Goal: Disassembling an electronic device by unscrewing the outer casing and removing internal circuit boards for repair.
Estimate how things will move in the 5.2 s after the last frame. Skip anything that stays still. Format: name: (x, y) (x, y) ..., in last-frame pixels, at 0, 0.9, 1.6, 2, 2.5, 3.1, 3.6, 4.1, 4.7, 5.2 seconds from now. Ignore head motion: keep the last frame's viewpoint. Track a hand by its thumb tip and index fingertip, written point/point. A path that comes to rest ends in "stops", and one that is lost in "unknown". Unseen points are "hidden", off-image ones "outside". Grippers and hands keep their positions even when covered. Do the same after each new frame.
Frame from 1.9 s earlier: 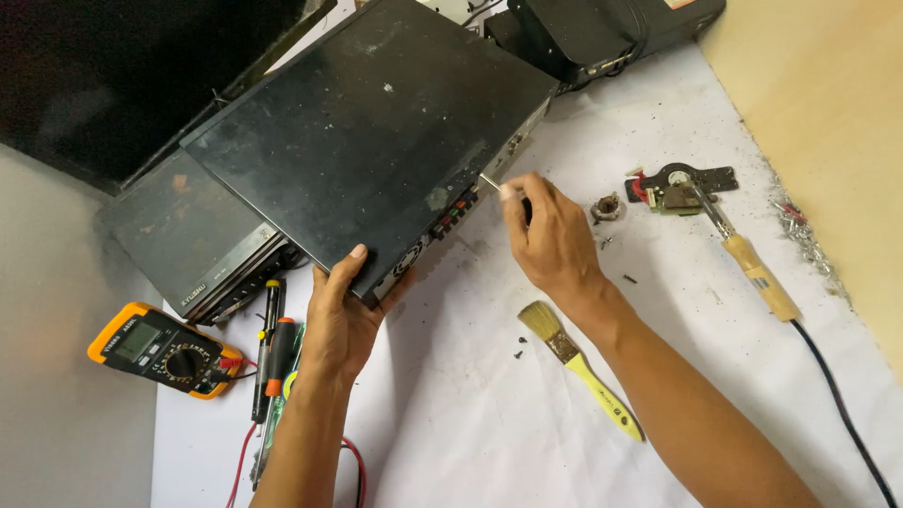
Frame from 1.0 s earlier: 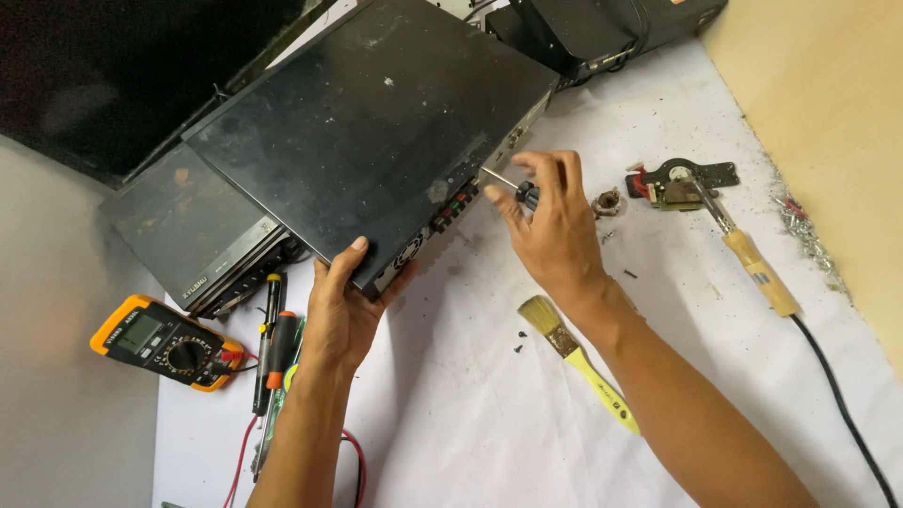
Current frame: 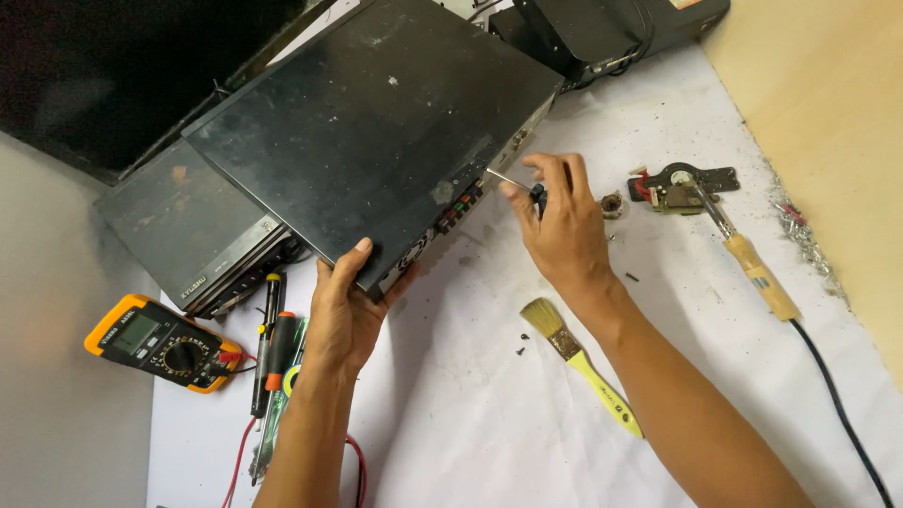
short black-handled screwdriver: (521, 186) (507, 169) (509, 170) (510, 172) (513, 170) (515, 364) (582, 144) (565, 168) (547, 201) (578, 220)
left hand: (366, 235)/(351, 240) (368, 236)/(349, 239) (367, 236)/(350, 238) (368, 237)/(351, 239) (366, 237)/(351, 239) (368, 244)/(353, 241) (366, 224)/(333, 239) (272, 232)/(282, 234) (436, 198)/(434, 226) (457, 184)/(453, 189)
right hand: (502, 185)/(525, 169) (482, 166)/(495, 174) (484, 173)/(493, 175) (486, 171)/(495, 176) (487, 174)/(494, 171) (519, 371)/(518, 364) (554, 134)/(554, 147) (539, 128)/(549, 158) (523, 158)/(537, 187) (572, 234)/(568, 198)

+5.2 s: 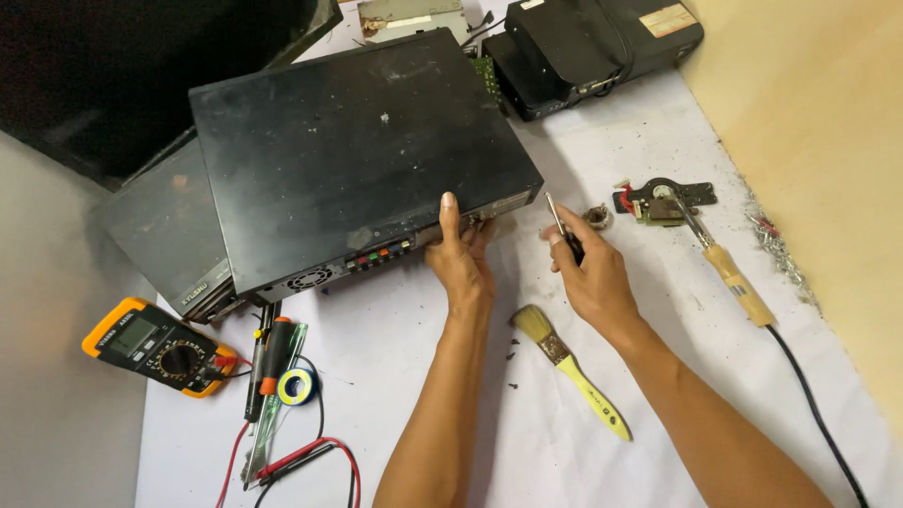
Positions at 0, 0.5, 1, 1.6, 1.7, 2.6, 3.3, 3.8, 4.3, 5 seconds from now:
short black-handled screwdriver: (564, 229) (555, 231) (550, 231) (548, 238) (550, 235) (552, 229) (542, 235) (534, 243) (547, 228) (547, 227)
right hand: (559, 242)/(554, 208) (548, 236)/(537, 210) (547, 235)/(536, 206) (549, 233)/(534, 205) (549, 227)/(536, 203) (542, 233)/(541, 215) (547, 217)/(524, 238) (523, 225)/(526, 237) (539, 203)/(534, 223) (529, 210)/(530, 228)

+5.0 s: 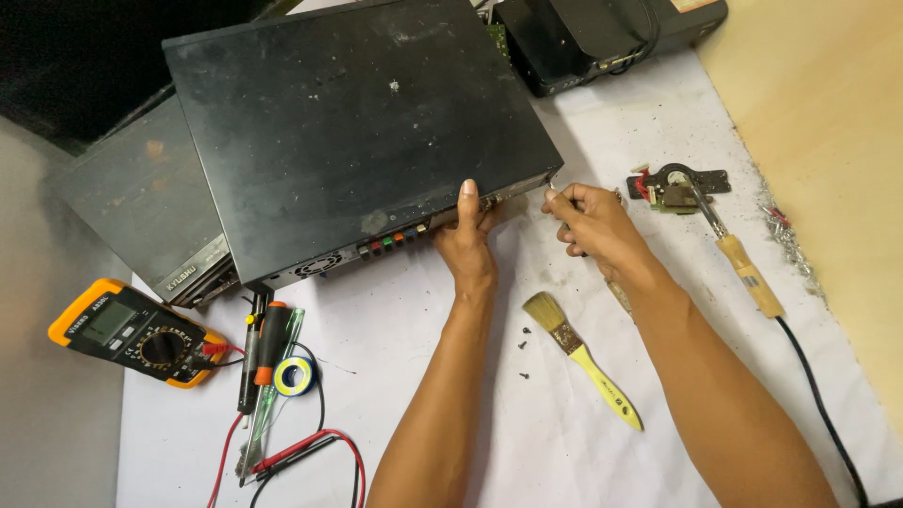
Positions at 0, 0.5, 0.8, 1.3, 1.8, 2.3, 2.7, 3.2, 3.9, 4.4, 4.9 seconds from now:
black DVD player: (361, 131) (361, 132) (360, 131) (362, 132) (363, 134) (380, 125) (414, 99) (475, 156) (464, 149) (454, 148) (452, 147)
short black-handled screwdriver: (567, 212) (569, 221) (569, 226) (579, 203) (565, 271) (559, 340) (606, 325) (608, 326) (574, 299) (619, 274) (616, 252)
left hand: (471, 181)/(466, 178) (472, 182)/(464, 179) (472, 182)/(463, 181) (472, 181)/(463, 179) (473, 196)/(464, 195) (445, 183)/(448, 190) (399, 193)/(406, 208) (397, 198)/(412, 211) (389, 267)/(454, 235) (404, 288)/(435, 241) (407, 291)/(434, 242)
right hand: (549, 193)/(549, 213) (546, 195)/(544, 210) (554, 195)/(543, 210) (553, 184)/(549, 192) (539, 275)/(536, 274) (543, 348)/(543, 341) (582, 325)/(571, 315) (601, 274)/(584, 241) (546, 286)/(543, 237) (615, 271)/(594, 248) (610, 252)/(599, 233)

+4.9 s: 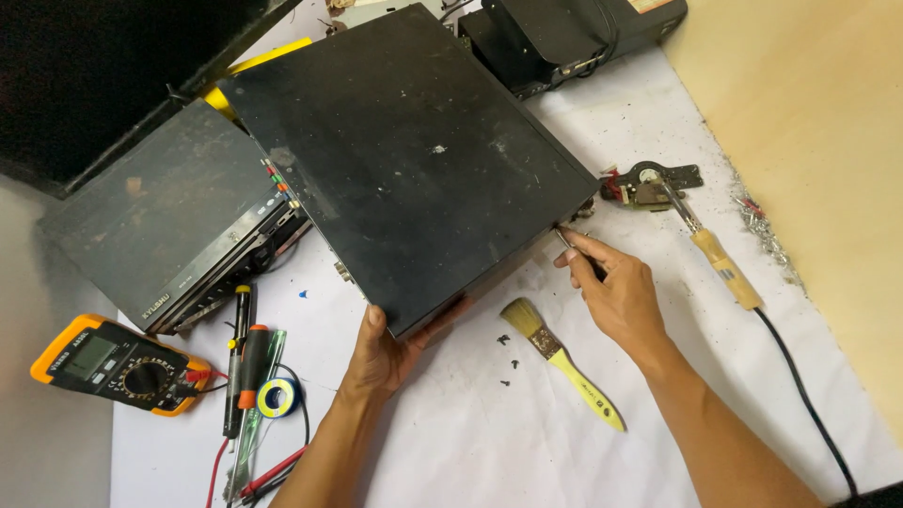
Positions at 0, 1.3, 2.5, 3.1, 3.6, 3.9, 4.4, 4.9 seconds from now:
right hand: (575, 255)/(565, 236) (564, 241)/(565, 270) (578, 261)/(569, 243) (569, 267)/(572, 254) (573, 258)/(574, 250) (561, 263)/(572, 246) (567, 249)/(571, 256) (573, 238)/(571, 255)

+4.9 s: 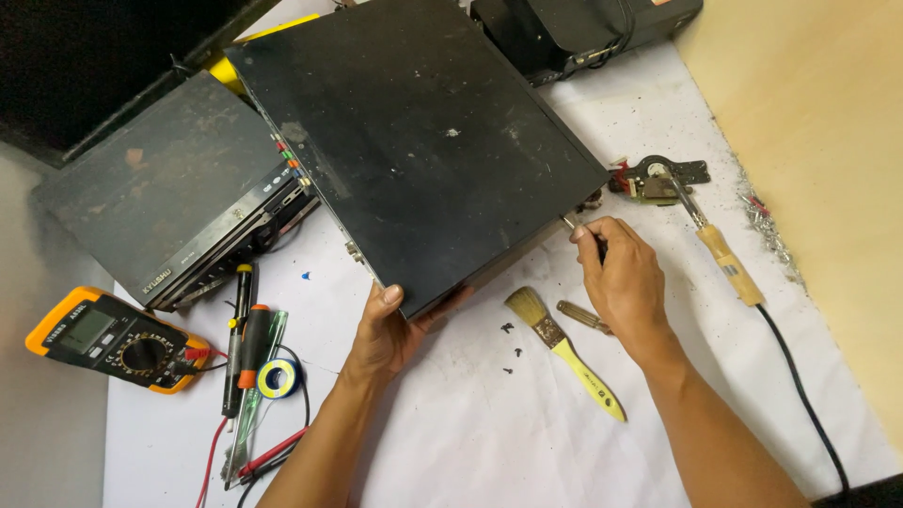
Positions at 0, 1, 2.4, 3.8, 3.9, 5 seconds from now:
short black-handled screwdriver: (588, 237) (584, 239) (577, 249) (506, 355) (506, 351) (621, 248)
right hand: (584, 230)/(581, 247) (569, 238)/(581, 240) (561, 247)/(569, 247) (494, 360)/(498, 321) (500, 352)/(498, 323) (605, 243)/(608, 235)

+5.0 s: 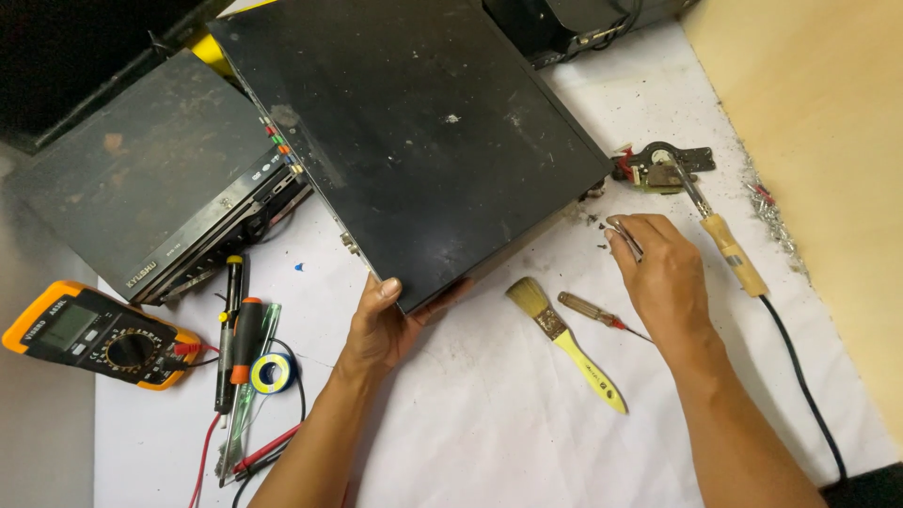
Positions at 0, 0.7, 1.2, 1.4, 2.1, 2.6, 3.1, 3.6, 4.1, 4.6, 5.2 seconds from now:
short black-handled screwdriver: (626, 240) (581, 351) (421, 420) (245, 353) hidden hidden hidden hidden hidden hidden hidden
yellow-handled paintbrush: (567, 343) (568, 343) (398, 422) (257, 352) (230, 361) stops
clear-handled tester screwdriver: (608, 319) (571, 323) (405, 392) (348, 380) (209, 353) stops
left hand: (390, 282)/(410, 229) (401, 282)/(419, 232) (401, 278)/(416, 230) (397, 276)/(408, 236) (393, 264)/(391, 231) (393, 256)/(316, 215) (349, 229)/(332, 217) (366, 217)/(356, 233) (352, 219)/(345, 232) (350, 211)/(331, 218) (352, 217)/(335, 228)
right hand: (610, 234)/(614, 226) (565, 357)/(591, 339) (411, 431)/(380, 350) (270, 360)/(278, 343) (541, 240)/(531, 211) (560, 250)/(560, 200) (522, 256)/(492, 214) (522, 258)/(486, 217) (526, 260)/(489, 210) (546, 237)/(497, 209) (551, 233)/(496, 220)

